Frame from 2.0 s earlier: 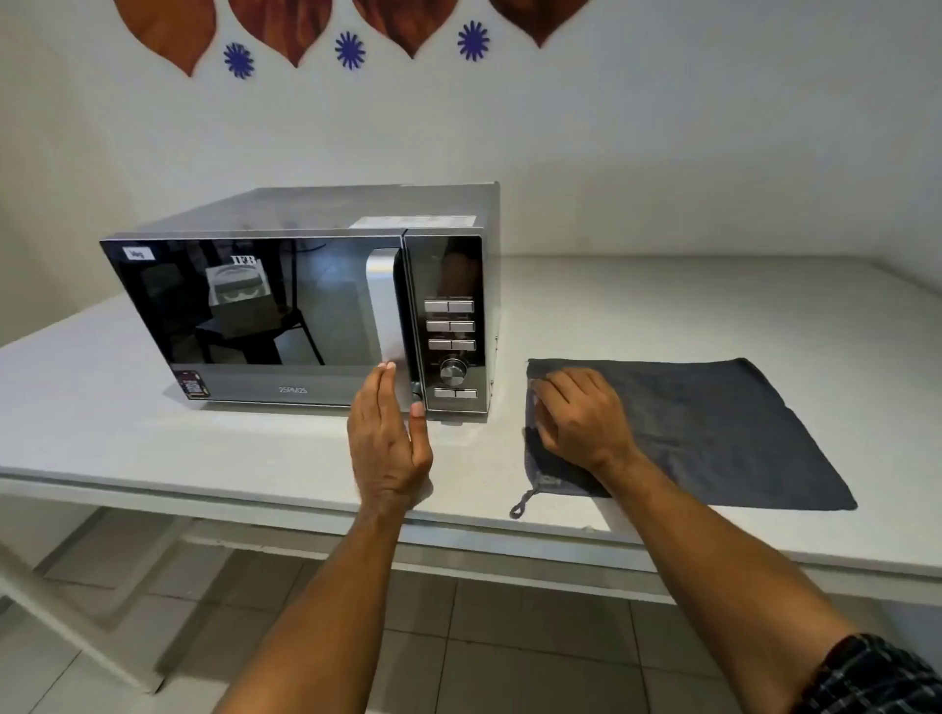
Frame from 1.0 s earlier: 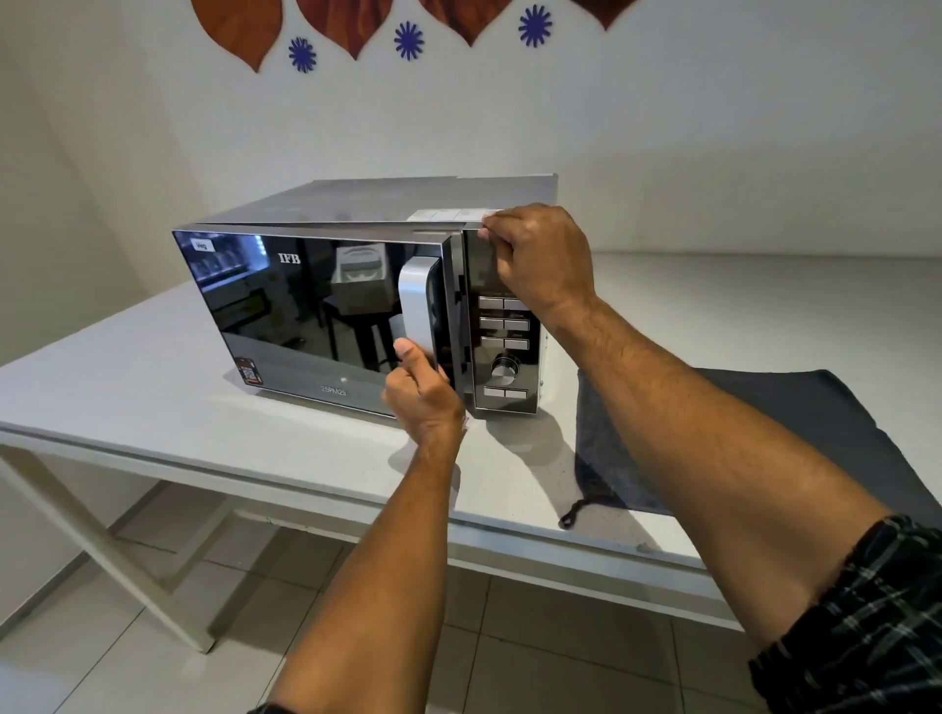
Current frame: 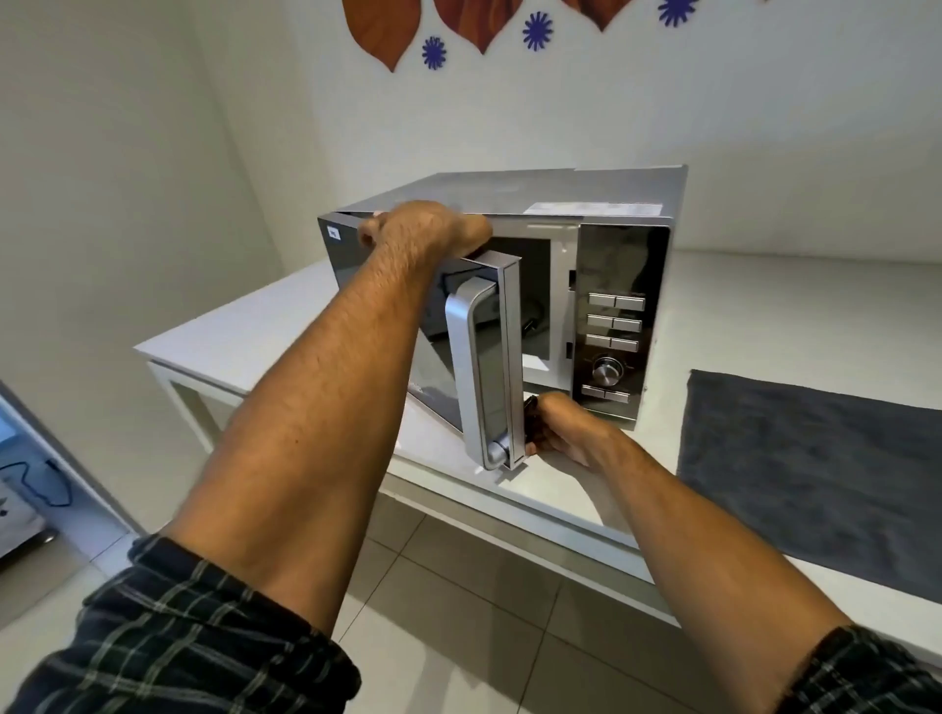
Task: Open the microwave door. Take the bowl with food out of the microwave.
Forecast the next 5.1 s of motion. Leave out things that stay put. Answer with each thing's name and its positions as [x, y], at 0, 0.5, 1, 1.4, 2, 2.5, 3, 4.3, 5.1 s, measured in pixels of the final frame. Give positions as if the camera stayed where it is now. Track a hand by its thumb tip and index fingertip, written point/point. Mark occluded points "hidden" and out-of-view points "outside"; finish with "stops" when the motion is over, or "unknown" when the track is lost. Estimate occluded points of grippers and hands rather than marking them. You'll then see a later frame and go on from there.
microwave door: [427, 346] [356, 391] [274, 362] [248, 355] [272, 342] stops
glass bowl of orange snacks: hidden [488, 297] [488, 297] [488, 297] [488, 297] [488, 297] [483, 295] [710, 441] [897, 443]
right hand: [529, 417]/[503, 427] [398, 417]/[397, 440] [309, 425]/[292, 433] [278, 430]/[262, 425] [433, 309]/[427, 313] [529, 267]/[532, 277] [511, 270]/[493, 277] [777, 404]/[737, 396] outside/[914, 412]

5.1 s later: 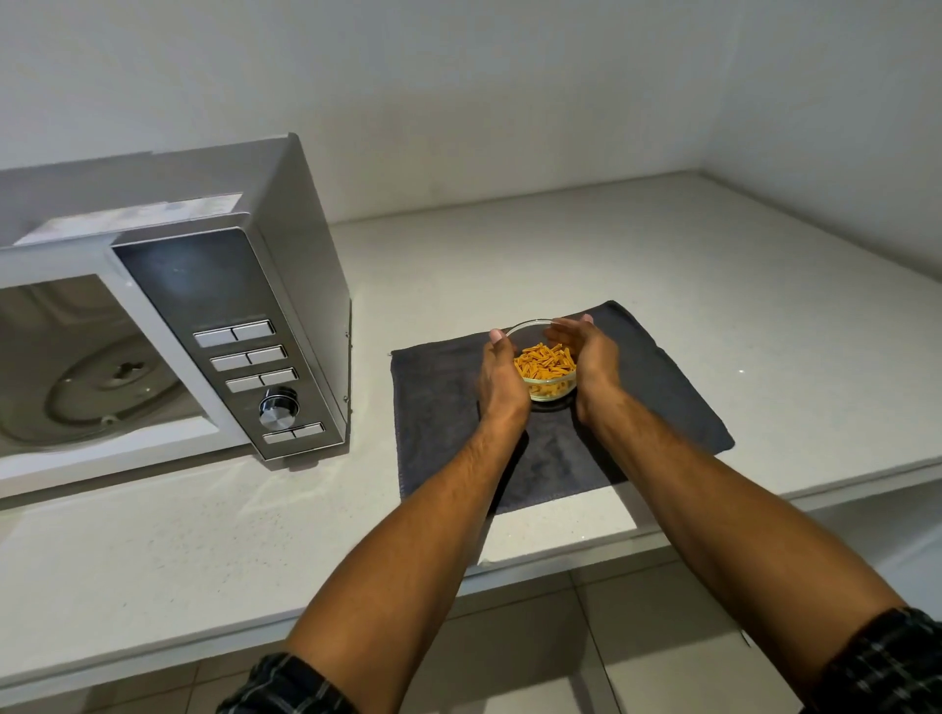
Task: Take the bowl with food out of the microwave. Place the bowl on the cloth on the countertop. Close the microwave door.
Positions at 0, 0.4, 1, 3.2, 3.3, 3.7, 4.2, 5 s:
left hand: [495, 328]/[522, 341] [470, 330]/[479, 329] [275, 432]/[299, 435] unknown
right hand: [574, 327]/[547, 331] [591, 313]/[593, 311] [347, 422]/[339, 433] outside outside outside outside/[77, 223] [55, 255]/[141, 237]

